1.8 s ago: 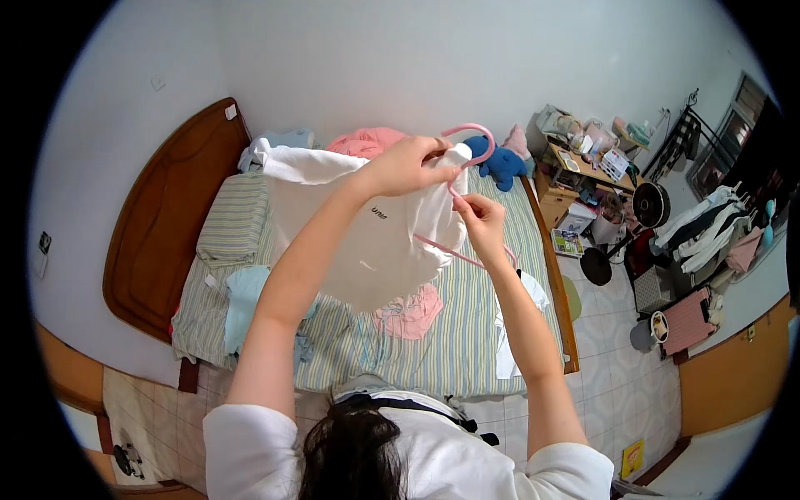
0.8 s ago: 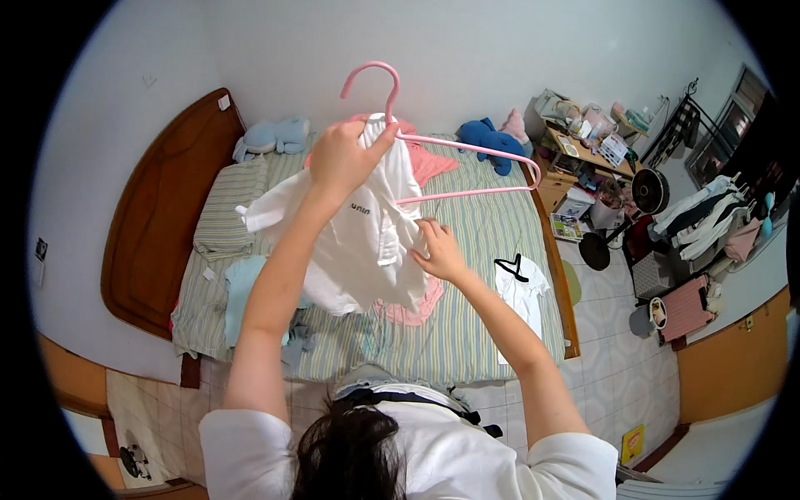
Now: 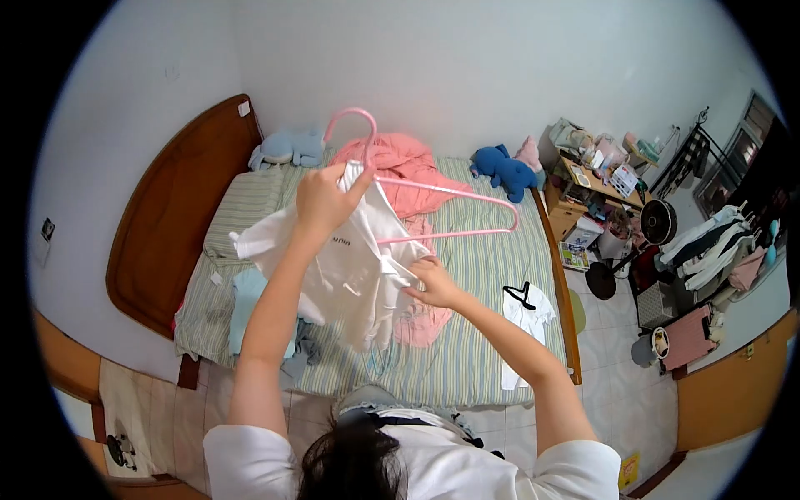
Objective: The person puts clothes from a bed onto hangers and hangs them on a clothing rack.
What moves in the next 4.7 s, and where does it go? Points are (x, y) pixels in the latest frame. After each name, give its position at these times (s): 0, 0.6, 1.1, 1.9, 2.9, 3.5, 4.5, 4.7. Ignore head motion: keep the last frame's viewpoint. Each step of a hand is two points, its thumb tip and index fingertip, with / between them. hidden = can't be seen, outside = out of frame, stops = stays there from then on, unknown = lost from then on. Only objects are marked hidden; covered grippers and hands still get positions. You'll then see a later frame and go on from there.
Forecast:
white polo shirt: (348, 269) (386, 261) (392, 266) (397, 271) (408, 269) (385, 276) (404, 255) (406, 249)
pink hanger: (371, 181) (350, 191) (350, 204) (337, 208) (393, 203) (410, 194) (489, 186) (498, 190)
left hand: (371, 171)/(351, 181) (351, 185)/(335, 207) (353, 199)/(342, 209) (339, 203)/(341, 192) (392, 194)/(396, 180) (371, 196)/(369, 175) (307, 194)/(304, 192) (331, 220)/(326, 211)
right hand: (406, 292)/(405, 278) (487, 244)/(486, 231) (499, 229)/(521, 186) (500, 262)/(494, 224) (472, 193)/(456, 172) (453, 216)/(457, 211) (512, 219)/(513, 223) (519, 223)/(518, 229)

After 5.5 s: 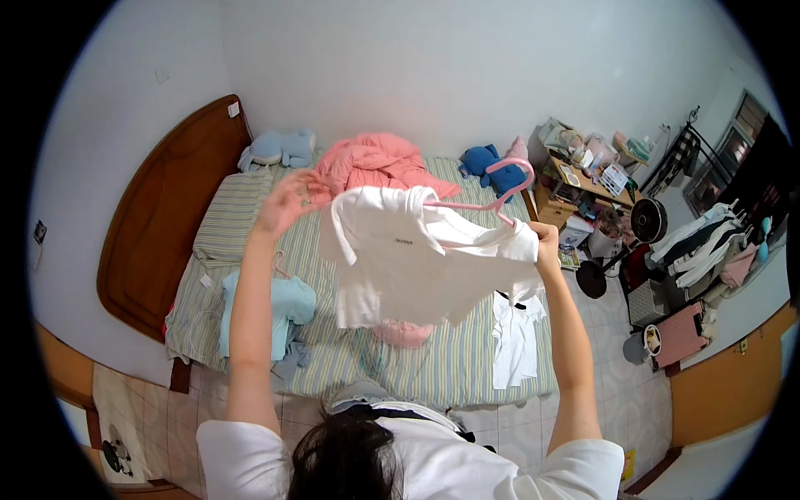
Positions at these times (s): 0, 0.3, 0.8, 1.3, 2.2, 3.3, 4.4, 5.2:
white polo shirt: (412, 265) (428, 270) (441, 266) (416, 262) (247, 298) (209, 345) (254, 311) (269, 313)
pink hanger: (492, 209) (492, 207) (487, 185) (458, 185) (241, 226) (210, 292) (263, 268) (274, 267)
left hand: (299, 185)/(311, 185) (365, 213)/(369, 203) (379, 195)/(387, 183) (348, 193)/(356, 182) (194, 253)/(193, 243) (170, 305)/(166, 301) (243, 270)/(244, 268) (254, 269)/(256, 264)
right hand: (517, 230)/(518, 236) (516, 230)/(516, 233) (514, 218)/(525, 185) (495, 214)/(487, 201) (304, 235)/(302, 229) (269, 310)/(269, 304) (289, 282)/(289, 279) (295, 281)/(298, 276)

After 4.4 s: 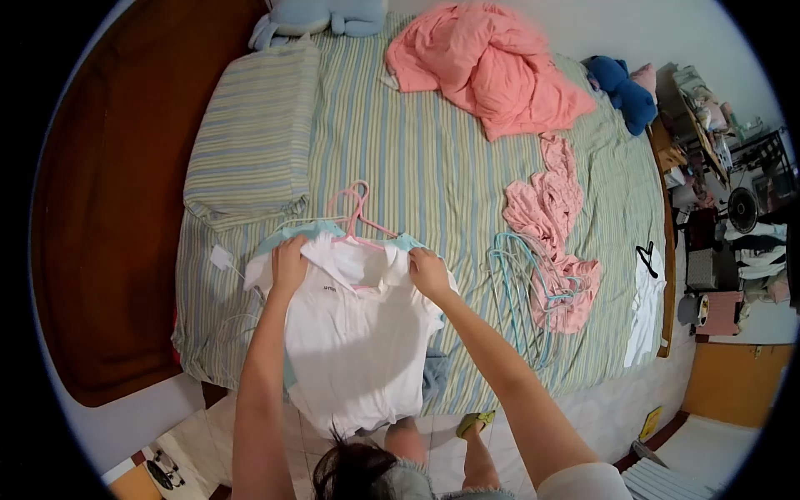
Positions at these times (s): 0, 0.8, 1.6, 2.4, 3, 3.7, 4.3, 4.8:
white polo shirt: (354, 337) (366, 315) (367, 324) (396, 444) hidden hidden hidden hidden
pink hanger: (351, 237) (357, 219) (345, 230) (335, 350) hidden hidden hidden hidden
gray-blue jeans on a hanger: (434, 375) (434, 375) (434, 375) (414, 475) hidden hidden (699, 485) (728, 420)
left hand: (303, 250)/(306, 243) (317, 230)/(320, 218) (362, 237)/(366, 231) (377, 357)/(366, 326) unknown
right hand: (414, 263)/(412, 256) (401, 242)/(404, 231) (387, 259)/(388, 253) (446, 399)/(442, 373) unknown

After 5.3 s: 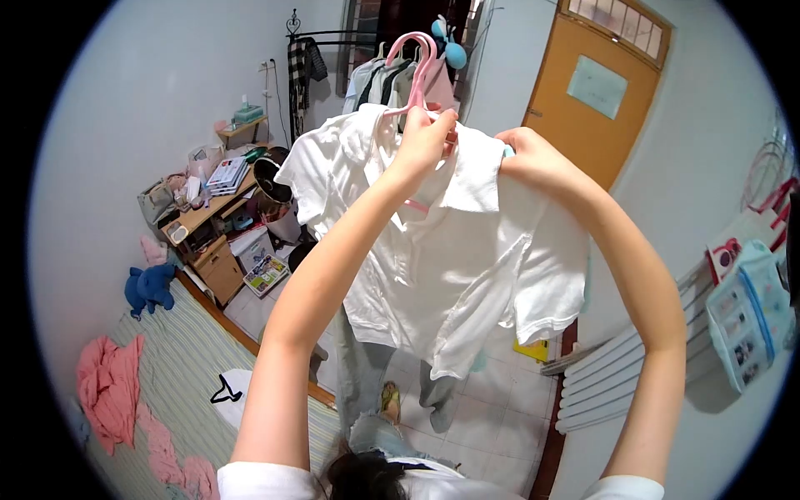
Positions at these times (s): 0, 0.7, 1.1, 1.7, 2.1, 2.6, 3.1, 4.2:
white polo shirt: (431, 256) (390, 121) (369, 94) (332, 85) (327, 86) (337, 80) (334, 77) (340, 82)
pink hanger: (415, 106) (374, 59) (354, 45) (326, 45) (333, 47) (344, 46) (355, 45) (362, 51)
light blue shirt on a hanger: (585, 287) (440, 97) (406, 67) (346, 64) (330, 71) (339, 65) (340, 61) (342, 71)
gray-blue jeans on a hanger: (369, 375) (384, 219) (374, 163) (334, 143) (316, 145) (326, 135) (351, 97) (356, 103)
left hand: (454, 110)/(456, 120) (392, 60)/(388, 60) (364, 49)/(365, 50) (334, 49)/(337, 50) (338, 52)/(342, 53) (347, 52)/(348, 53) (354, 50)/(355, 52) (362, 55)/(365, 57)
right hand: (487, 165)/(486, 161) (403, 82)/(402, 84) (374, 63)/(372, 65) (334, 59)/(335, 60) (331, 56)/(332, 56) (341, 53)/(340, 54) (349, 49)/(348, 49) (355, 57)/(355, 57)

